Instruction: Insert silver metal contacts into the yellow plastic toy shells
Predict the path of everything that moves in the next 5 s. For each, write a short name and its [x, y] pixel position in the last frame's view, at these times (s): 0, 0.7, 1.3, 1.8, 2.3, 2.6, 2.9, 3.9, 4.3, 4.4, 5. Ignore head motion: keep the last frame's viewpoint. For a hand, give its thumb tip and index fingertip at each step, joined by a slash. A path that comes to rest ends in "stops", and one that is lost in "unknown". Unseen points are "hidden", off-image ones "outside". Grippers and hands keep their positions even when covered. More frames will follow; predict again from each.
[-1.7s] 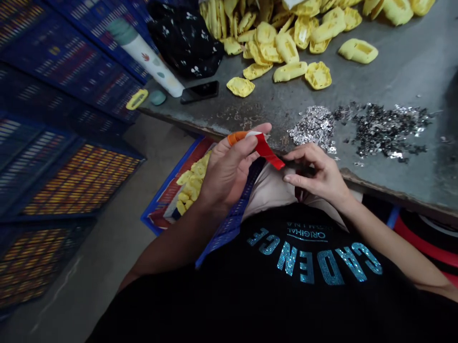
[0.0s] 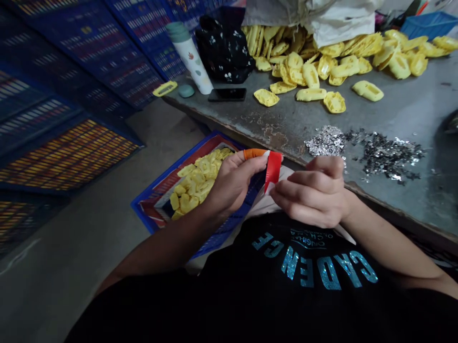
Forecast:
red tape strip: [273, 168] [262, 140] [277, 151] [286, 157] [281, 164] [280, 159] [279, 161] [273, 176] [276, 171] [278, 170] [282, 170]
left hand: [274, 157]/[270, 159] [261, 132]/[256, 136] [279, 139]/[274, 141] [286, 160]/[284, 161] [280, 163]/[285, 162] [283, 171]/[282, 153] [280, 175]/[274, 158] [258, 175]/[250, 159] [273, 182]/[264, 155] [272, 178]/[269, 163] [280, 169]/[276, 173]
right hand: [271, 197]/[273, 202] [290, 208]/[282, 211] [270, 176]/[274, 173] [274, 138]/[275, 139] unknown

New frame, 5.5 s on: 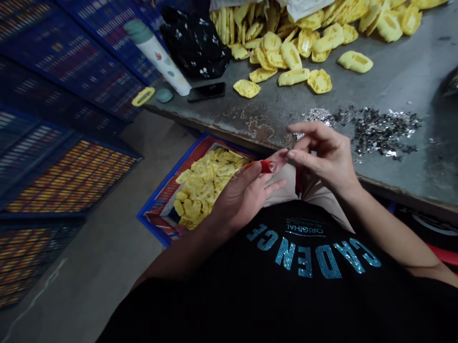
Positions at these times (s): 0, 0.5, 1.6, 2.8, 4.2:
yellow plastic toy shell: [320, 81] [320, 81] [320, 81] [320, 81] [324, 107]
red tape strip: [266, 167] [322, 168] [366, 135] [305, 140] [300, 90]
left hand: [266, 156]/[272, 167] [322, 158]/[319, 163] [366, 128]/[361, 137] [303, 138]/[308, 153] [305, 105]/[301, 111]
right hand: [284, 159]/[281, 146] [324, 183]/[312, 166] [370, 136]/[359, 131] [312, 144]/[307, 136] [332, 106]/[331, 110]

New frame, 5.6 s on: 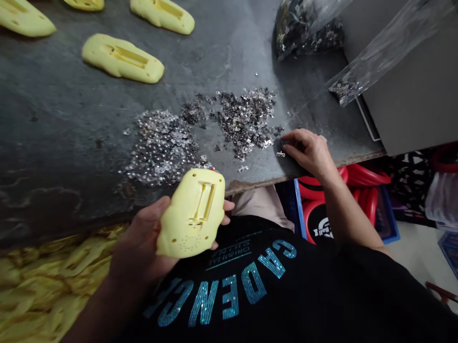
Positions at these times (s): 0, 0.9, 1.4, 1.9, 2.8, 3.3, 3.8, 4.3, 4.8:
yellow plastic toy shell: [192, 213] [211, 202] [163, 233] [144, 260] [155, 255] [148, 265] [147, 275] [131, 290] [151, 295]
red tape strip: hidden hidden hidden [203, 181] [209, 181] [204, 183] [200, 185] [187, 189] [199, 191]
silver metal contact: [281, 153] hidden hidden [207, 191] [206, 199] [208, 202] [207, 208] [201, 209] [213, 211]
left hand: [176, 195]/[214, 191] [204, 176]/[236, 173] [157, 191]/[212, 184] [163, 206]/[217, 196] [180, 203]/[223, 186] [174, 206]/[221, 187] [172, 214]/[224, 196] [158, 222]/[219, 205] [167, 226]/[225, 210]

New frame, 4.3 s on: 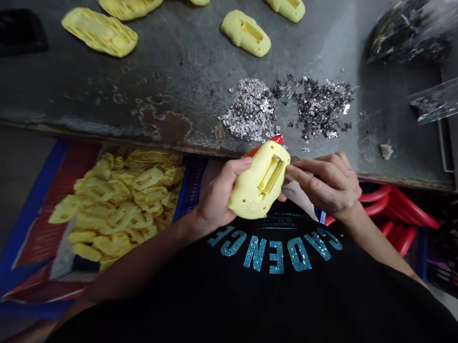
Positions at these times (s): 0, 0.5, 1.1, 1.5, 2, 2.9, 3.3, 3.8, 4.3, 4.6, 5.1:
yellow plastic toy shell: [259, 180] [268, 185] [270, 189] [273, 189] [268, 188] [287, 194] [293, 189] [289, 183] [248, 186] [257, 198] [265, 195]
red tape strip: [277, 140] [287, 145] [287, 150] [288, 150] [283, 150] [297, 168] [304, 172] [284, 163] [262, 176] [247, 184] [278, 161]
silver metal contact: [279, 160] [288, 165] [292, 172] [292, 172] [286, 171] hidden hidden hidden [250, 209] [245, 204] [236, 197]
left hand: [257, 154]/[286, 166] [265, 158]/[290, 172] [272, 167]/[287, 171] [276, 170]/[289, 165] [270, 164]/[287, 171] [283, 215]/[298, 175] [286, 209]/[310, 173] [269, 251]/[290, 173] [229, 186]/[248, 179] [234, 205]/[247, 188] [235, 215]/[274, 187]
right hand: [298, 174]/[289, 166] [292, 179]/[289, 169] [296, 176]/[300, 179] [297, 176]/[299, 177] [295, 181]/[287, 176] [300, 181]/[304, 166] [306, 179]/[318, 163] [299, 173]/[305, 156] [258, 206]/[258, 197] [271, 217]/[270, 198] [306, 148]/[305, 149]

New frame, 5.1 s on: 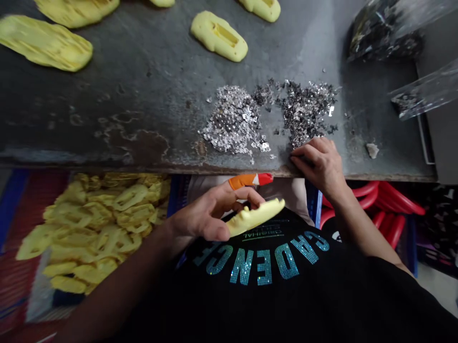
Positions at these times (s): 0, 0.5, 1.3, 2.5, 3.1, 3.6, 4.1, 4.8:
yellow plastic toy shell: [253, 217] [212, 189] [228, 188] [224, 187] [239, 193] [245, 212] [251, 208] [257, 202]
red tape strip: [264, 178] [235, 151] [246, 150] [247, 153] hidden hidden hidden [251, 165]
silver metal contact: [223, 220] [212, 214] [225, 212] [219, 211] [233, 214] [241, 226] [249, 223] hidden
silver metal contact: hidden hidden hidden hidden [273, 176] [261, 197] [264, 198] hidden
left hand: [220, 249]/[263, 204] [169, 164]/[246, 179] [191, 156]/[258, 178] [194, 157]/[252, 168] [229, 160]/[265, 174] [240, 168]/[278, 196] [241, 168]/[278, 186] [254, 179]/[263, 162]
right hand: [293, 154]/[293, 155] [276, 131]/[276, 131] [307, 143]/[302, 145] [285, 147]/[281, 145] [277, 184]/[275, 180] [270, 204]/[265, 201] [271, 208]/[270, 205] [266, 203]/[260, 168]

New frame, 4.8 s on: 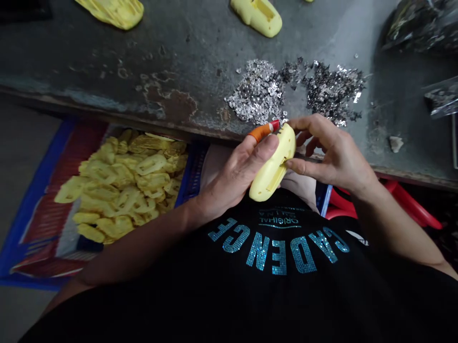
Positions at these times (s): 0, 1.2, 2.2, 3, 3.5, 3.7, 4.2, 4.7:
yellow plastic toy shell: [274, 164] [244, 153] [240, 141] [265, 162] [270, 164] [270, 164] [265, 164] [282, 152]
red tape strip: [276, 125] [244, 118] hidden hidden hidden hidden hidden [276, 148]
silver metal contact: hidden hidden [234, 158] [260, 177] [261, 179] [261, 179] [261, 182] hidden
silver metal contact: hidden hidden [254, 136] hidden hidden hidden [279, 156] hidden
silver metal contact: hidden [290, 131] [294, 151] [281, 144] [282, 155] [280, 157] [274, 153] hidden
left hand: [280, 130]/[285, 129] [227, 149]/[247, 124] [223, 119]/[261, 137] [256, 143]/[280, 146] [267, 155]/[279, 143] [270, 161]/[275, 137] [258, 148]/[278, 152] [275, 176]/[276, 149]
right hand: [283, 167]/[282, 133] [299, 137]/[293, 133] [298, 149]/[299, 153] [283, 146]/[287, 148] [284, 152]/[285, 157] [284, 153]/[288, 160] [287, 150]/[283, 137] [286, 158]/[286, 127]

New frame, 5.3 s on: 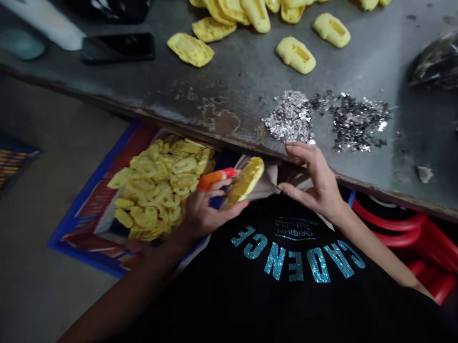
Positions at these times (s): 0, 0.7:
red tape strip: [230, 173] [265, 177]
left hand: [242, 209]/[233, 181] [257, 175]/[264, 183]
right hand: [281, 185]/[284, 151] [269, 190]/[258, 164]

